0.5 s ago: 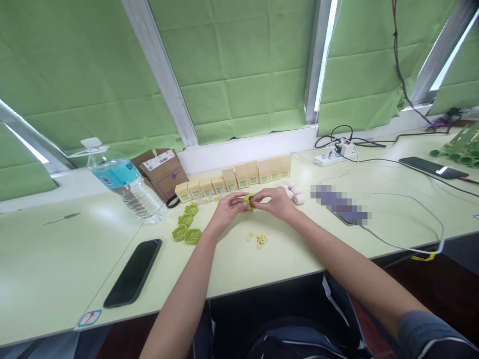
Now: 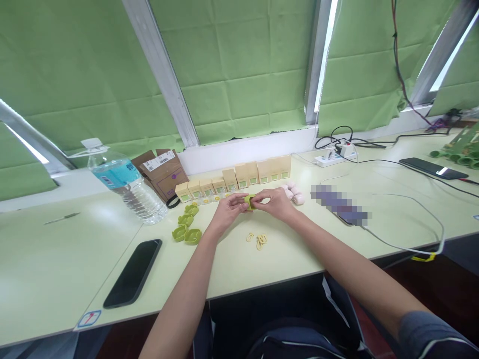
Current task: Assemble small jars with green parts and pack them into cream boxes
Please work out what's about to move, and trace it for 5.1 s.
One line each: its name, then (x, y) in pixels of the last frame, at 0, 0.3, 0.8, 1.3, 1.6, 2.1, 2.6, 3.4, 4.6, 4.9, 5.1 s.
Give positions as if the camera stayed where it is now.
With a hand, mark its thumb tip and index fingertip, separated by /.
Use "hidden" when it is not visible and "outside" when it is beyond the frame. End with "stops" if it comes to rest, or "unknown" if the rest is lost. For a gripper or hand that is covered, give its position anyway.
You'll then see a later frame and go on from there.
right hand: (253, 204)/(253, 207) (253, 204)/(252, 205) (252, 199)/(251, 199) (250, 201)/(247, 196) (250, 202)/(248, 198) (252, 204)/(251, 202) (254, 205)/(251, 203) (254, 207)/(251, 204) (255, 195)/(251, 197) (276, 188)/(272, 186) (282, 188)/(281, 183)

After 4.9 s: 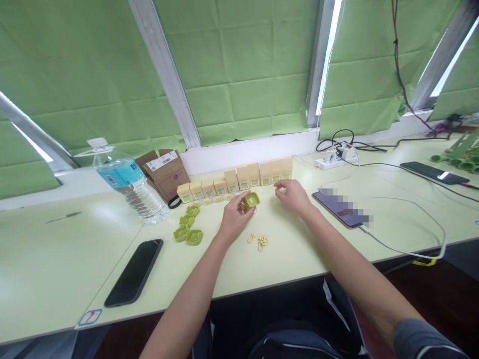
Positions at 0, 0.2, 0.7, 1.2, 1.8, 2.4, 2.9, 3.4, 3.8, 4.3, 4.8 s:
pale pink ball: (285, 190) (285, 190) (284, 188) (262, 190) (255, 196) (254, 198) stops
left hand: (255, 209)/(251, 192) (255, 210)/(252, 192) (254, 211)/(254, 194) (252, 208)/(251, 191) (253, 208)/(249, 194) (255, 209)/(252, 194) (254, 207)/(252, 192) (252, 202)/(249, 192) (249, 200)/(250, 196) stops
right hand: (278, 190)/(274, 188) (284, 190)/(283, 185) (283, 191)/(281, 186) (261, 194)/(260, 186) (256, 197)/(256, 192) (254, 202)/(257, 196) (254, 202)/(256, 197) (254, 203)/(252, 197) (253, 206)/(251, 199) (252, 205)/(248, 201) (251, 205)/(247, 198)

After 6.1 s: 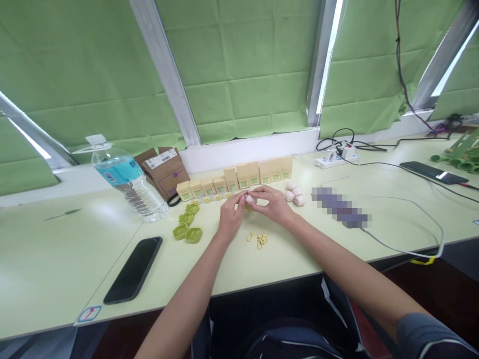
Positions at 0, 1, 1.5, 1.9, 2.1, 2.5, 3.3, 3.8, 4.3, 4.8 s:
green plastic jar base: hidden (246, 199) (244, 198) (247, 200) (242, 196) (227, 194) (239, 187) (236, 185) (243, 193) (244, 193)
pale pink ball: (250, 198) (252, 196) (248, 195) (252, 197) (248, 193) (232, 191) (244, 186) (243, 183) (250, 190) (250, 190)
left hand: (244, 198)/(249, 192) (252, 205)/(250, 191) (245, 205)/(246, 190) (250, 205)/(250, 190) (245, 203)/(243, 189) (236, 196)/(227, 189) (246, 190)/(242, 186) (246, 187)/(240, 181) (252, 197)/(248, 188) (252, 197)/(248, 188)
right hand: (249, 202)/(245, 195) (256, 193)/(249, 191) (257, 193)/(249, 193) (253, 196)/(245, 196) (257, 193)/(251, 192) (252, 207)/(248, 195) (258, 203)/(252, 196) (255, 198)/(252, 189) (255, 197)/(254, 182) (256, 196)/(258, 186)

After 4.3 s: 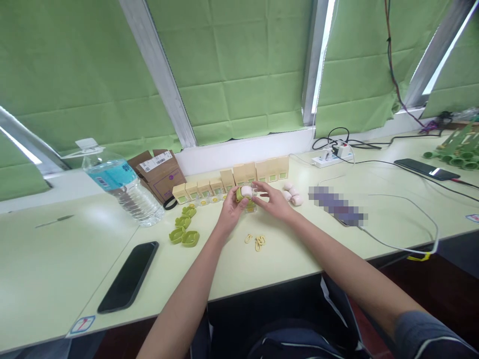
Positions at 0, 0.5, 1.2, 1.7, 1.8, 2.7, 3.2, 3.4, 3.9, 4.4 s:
green plastic jar base: (239, 194) (240, 195) (240, 193) (243, 196) (242, 196) (248, 197) (248, 197) (249, 199) stops
clear jar cover with yellow label: (257, 188) (258, 191) (259, 186) (255, 192) (254, 193) (253, 193) (252, 192) (252, 194) (252, 197) (254, 202)
left hand: (249, 198)/(244, 189) (249, 198)/(244, 189) (248, 200)/(241, 187) (249, 202)/(244, 188) (250, 203)/(245, 188) (252, 206)/(245, 187) (254, 206)/(240, 187) (256, 209)/(247, 188) (252, 207)/(250, 192) (254, 212)/(252, 197)
right hand: (252, 198)/(251, 183) (252, 197)/(254, 187) (259, 188)/(259, 180) (256, 191)/(255, 186) (256, 191)/(254, 186) (253, 194)/(253, 189) (253, 195)/(251, 186) (253, 196)/(251, 186) (253, 207)/(253, 191) (256, 210)/(257, 199)

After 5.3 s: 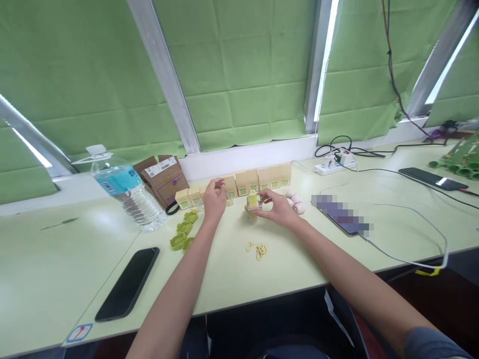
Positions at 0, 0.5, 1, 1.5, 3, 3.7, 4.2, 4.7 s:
green plastic jar base: (251, 202) (252, 200) (253, 201) (261, 190) (264, 190) (260, 195) (263, 198) (266, 196)
clear jar cover with yellow label: (253, 201) (253, 200) (254, 201) (262, 191) (261, 193) (259, 197) (261, 199) (265, 198)
cream box with green label: (230, 186) (232, 185) (228, 175) (245, 204) (247, 216) (243, 274) (249, 260) (245, 206)
left hand: (224, 185)/(225, 180) (227, 180)/(226, 176) (219, 166)/(215, 164) (230, 186)/(232, 182) (233, 188)/(245, 194) (254, 210)/(252, 217) (252, 271)/(263, 246) (238, 197)/(244, 199)
right hand: (254, 212)/(256, 197) (254, 212)/(256, 195) (254, 211)/(256, 194) (258, 199)/(266, 187) (262, 198)/(259, 181) (257, 204)/(256, 189) (257, 204)/(256, 190) (261, 201)/(259, 192)

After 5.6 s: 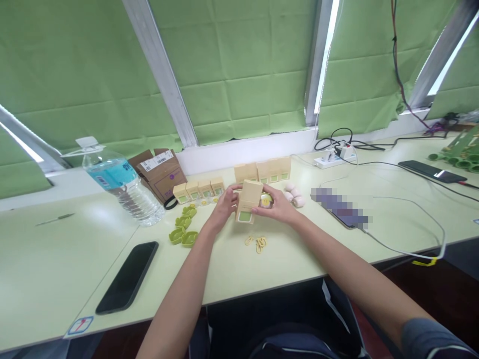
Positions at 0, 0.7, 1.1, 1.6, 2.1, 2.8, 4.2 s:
clear jar cover with yellow label: (266, 201) (261, 199) (264, 188) (258, 194) hidden hidden hidden
cream box with green label: (249, 202) (243, 204) (250, 218) (248, 214) (250, 212) (243, 198) (246, 200)
left hand: (231, 188)/(244, 187) (242, 207)/(240, 188) (245, 221)/(251, 196) (245, 218)/(246, 196) (249, 215)/(246, 195) (243, 198)/(239, 186) (238, 191)/(239, 192)
right hand: (252, 211)/(250, 191) (260, 196)/(255, 191) (265, 188)/(261, 180) (257, 199)/(257, 183) (256, 199)/(251, 201) (252, 202)/(249, 190) (250, 212)/(248, 190)

